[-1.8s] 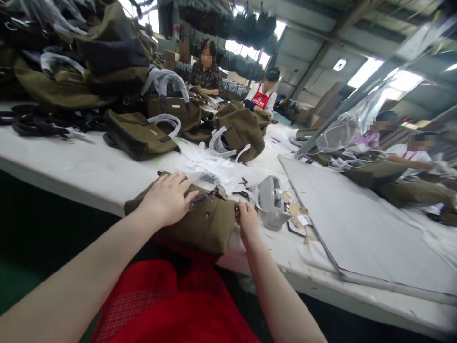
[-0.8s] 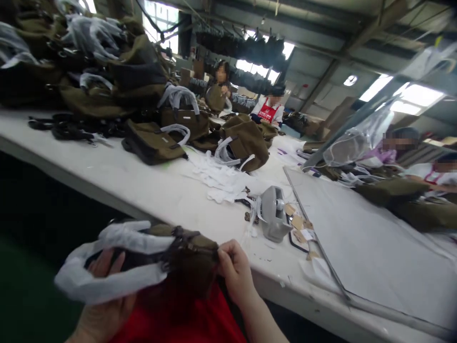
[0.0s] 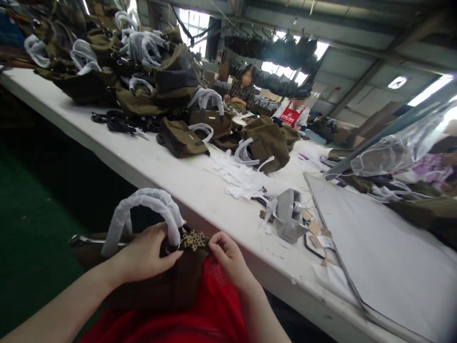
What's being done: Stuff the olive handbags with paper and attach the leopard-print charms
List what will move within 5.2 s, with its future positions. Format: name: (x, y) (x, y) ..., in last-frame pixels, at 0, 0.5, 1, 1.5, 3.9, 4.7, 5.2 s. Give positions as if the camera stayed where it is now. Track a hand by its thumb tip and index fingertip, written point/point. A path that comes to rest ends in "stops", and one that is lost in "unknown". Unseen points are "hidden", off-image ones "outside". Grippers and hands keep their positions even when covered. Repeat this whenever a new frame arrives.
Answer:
olive handbag with wrapped handles: (146, 272) (146, 263) (153, 254) (172, 258) (193, 248) (180, 270) (182, 277)
leopard-print charm: (193, 240) hidden hidden hidden hidden (214, 270) (219, 277)
white serrated plastic handle tie: hidden hidden hidden hidden (251, 194) (216, 239) (214, 221)
left hand: (178, 248)/(181, 230) (189, 249)/(188, 244) (186, 258)/(184, 262) (198, 199)/(199, 180) (202, 215)/(202, 225) (206, 202)/(202, 217) (210, 208)/(213, 183)
right hand: (211, 242)/(213, 247) (198, 255)/(196, 241) (202, 261)/(202, 261) (194, 273)/(198, 268) (250, 197)/(248, 196) (229, 256)/(226, 257) (226, 220)/(219, 218)

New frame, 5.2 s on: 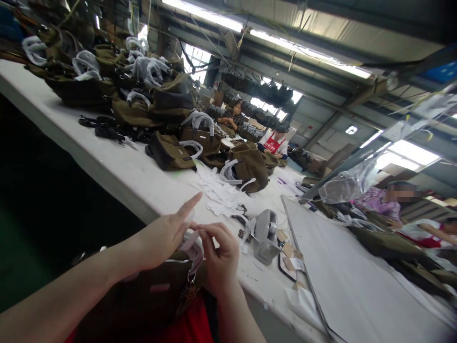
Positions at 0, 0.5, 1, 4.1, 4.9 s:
olive handbag with wrapped handles: (150, 295) (148, 295) (149, 295) (154, 276) (154, 276)
white serrated plastic handle tie: (191, 236) (188, 238) (191, 234) (196, 206) (196, 206)
left hand: (189, 223)/(195, 199) (188, 228)/(191, 202) (196, 228)/(188, 242) (217, 284)/(230, 282) (230, 304)/(234, 302)
right hand: (203, 235)/(196, 233) (194, 224)/(193, 230) (196, 223)/(196, 225) (250, 283)/(247, 285) (248, 296)/(245, 300)

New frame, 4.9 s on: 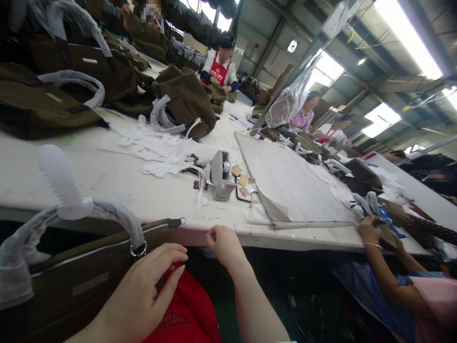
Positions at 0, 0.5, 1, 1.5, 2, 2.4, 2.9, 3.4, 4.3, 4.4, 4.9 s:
olive handbag with wrapped handles: (82, 286) (82, 286) (82, 286) (82, 286) (36, 311) (42, 306) (37, 306) (40, 300) stops
leopard-print charm: hidden (149, 264) (149, 264) (149, 264) (149, 265) (144, 272) (132, 286) (135, 286) (138, 283) (137, 283) (134, 282)
white serrated plastic handle tie: (63, 186) (63, 186) (63, 186) (63, 186) (67, 187) (76, 186) (70, 190) (74, 187) stops
left hand: (181, 267)/(187, 260) (215, 226)/(215, 244) (196, 277)/(185, 320) (143, 316)/outside (127, 276)/(127, 276) (132, 265)/(133, 260) (129, 269)/(137, 262) (128, 272)/(137, 266) stops
right hand: (211, 236)/(209, 239) (203, 205)/(200, 198) (190, 199)/(187, 188) (197, 219)/(183, 214) (165, 252)/(158, 264) (143, 264)/(135, 283) (156, 264)/(148, 267) (159, 270)/(152, 277) (149, 271)/(145, 281) (149, 271)/(145, 283) (147, 275)/(146, 290)

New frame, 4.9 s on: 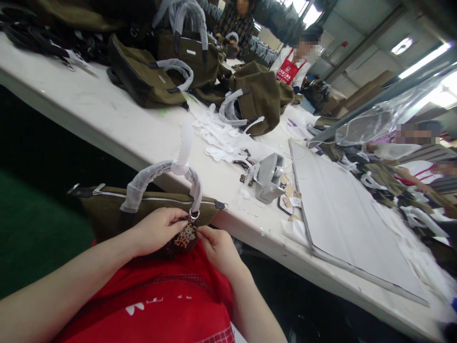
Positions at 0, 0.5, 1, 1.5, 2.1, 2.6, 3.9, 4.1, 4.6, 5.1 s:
olive handbag with wrapped handles: (136, 216) (135, 217) (136, 217) (136, 217) (137, 220) (143, 215) (140, 217) (140, 217) (135, 217) (142, 203)
leopard-print charm: (186, 235) (185, 236) (187, 236) (187, 236) (195, 238) (191, 231) hidden hidden (199, 228) (197, 236)
white serrated plastic handle tie: (186, 149) (185, 149) (185, 149) (186, 149) (188, 150) (187, 145) (188, 147) (189, 148) (186, 148) (191, 166)
left hand: (189, 223)/(195, 223) (190, 221)/(195, 221) (189, 222)/(196, 221) (188, 222)/(196, 221) (190, 224)/(195, 228) (191, 205)/(190, 213) (190, 216)/(194, 218) (191, 213)/(192, 209) (193, 201)/(189, 204) (201, 219)/(197, 227)
right hand: (200, 235)/(196, 246) (202, 232)/(194, 235) (199, 233)/(194, 241) (201, 233)/(195, 240) (201, 230)/(190, 233) (196, 221)/(191, 227) (196, 212)/(194, 217) (202, 209)/(201, 214) (216, 211)/(215, 210) (220, 213)/(212, 219)

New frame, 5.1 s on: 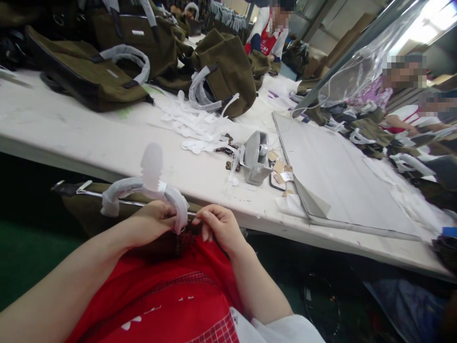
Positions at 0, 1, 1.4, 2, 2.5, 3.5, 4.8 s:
olive handbag with wrapped handles: (125, 217) (130, 212) (129, 212) (133, 218) (140, 216) (123, 251) (111, 221)
leopard-print charm: (187, 238) (185, 241) (182, 241) (180, 238) (176, 234) (178, 220) hidden
white serrated plastic handle tie: (152, 170) (165, 178) (166, 179) (175, 180) (173, 151) (125, 140) (103, 151)
left hand: (185, 221)/(183, 230) (188, 221)/(184, 233) (189, 220)/(185, 231) (188, 212)/(185, 223) (158, 208)/(160, 193) (167, 226)/(160, 198) (159, 231)/(156, 228)
right hand: (202, 211)/(197, 218) (193, 223)/(193, 235) (193, 223)/(195, 235) (190, 216)/(190, 226) (200, 226)/(204, 208) (201, 205)/(195, 198) (175, 229)/(174, 231)

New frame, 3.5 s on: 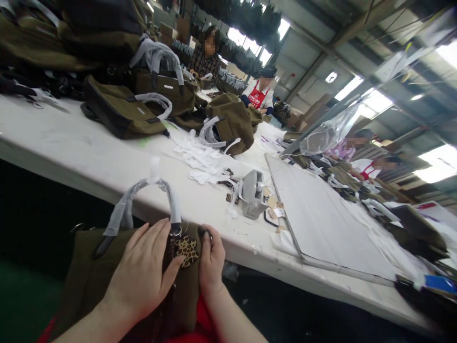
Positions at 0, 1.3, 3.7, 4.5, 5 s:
olive handbag with wrapped handles: (132, 281) (122, 247) (131, 238) (125, 241) (125, 236)
leopard-print charm: (186, 251) hidden hidden (153, 281) (143, 276)
white serrated plastic handle tie: (154, 171) (133, 179) (133, 175) (132, 163) (137, 168)
small white tissue paper sheet: hidden hidden (255, 191) (171, 332) (145, 320)
left hand: (178, 256)/(174, 226) (167, 261)/(162, 258) (171, 258)/(173, 254) (159, 269)/(165, 267) (159, 265)/(156, 265)
right hand: (207, 237)/(202, 229) (178, 260)/(177, 263) (258, 194)/(252, 190) (170, 260)/(174, 260) (177, 259)/(175, 259)

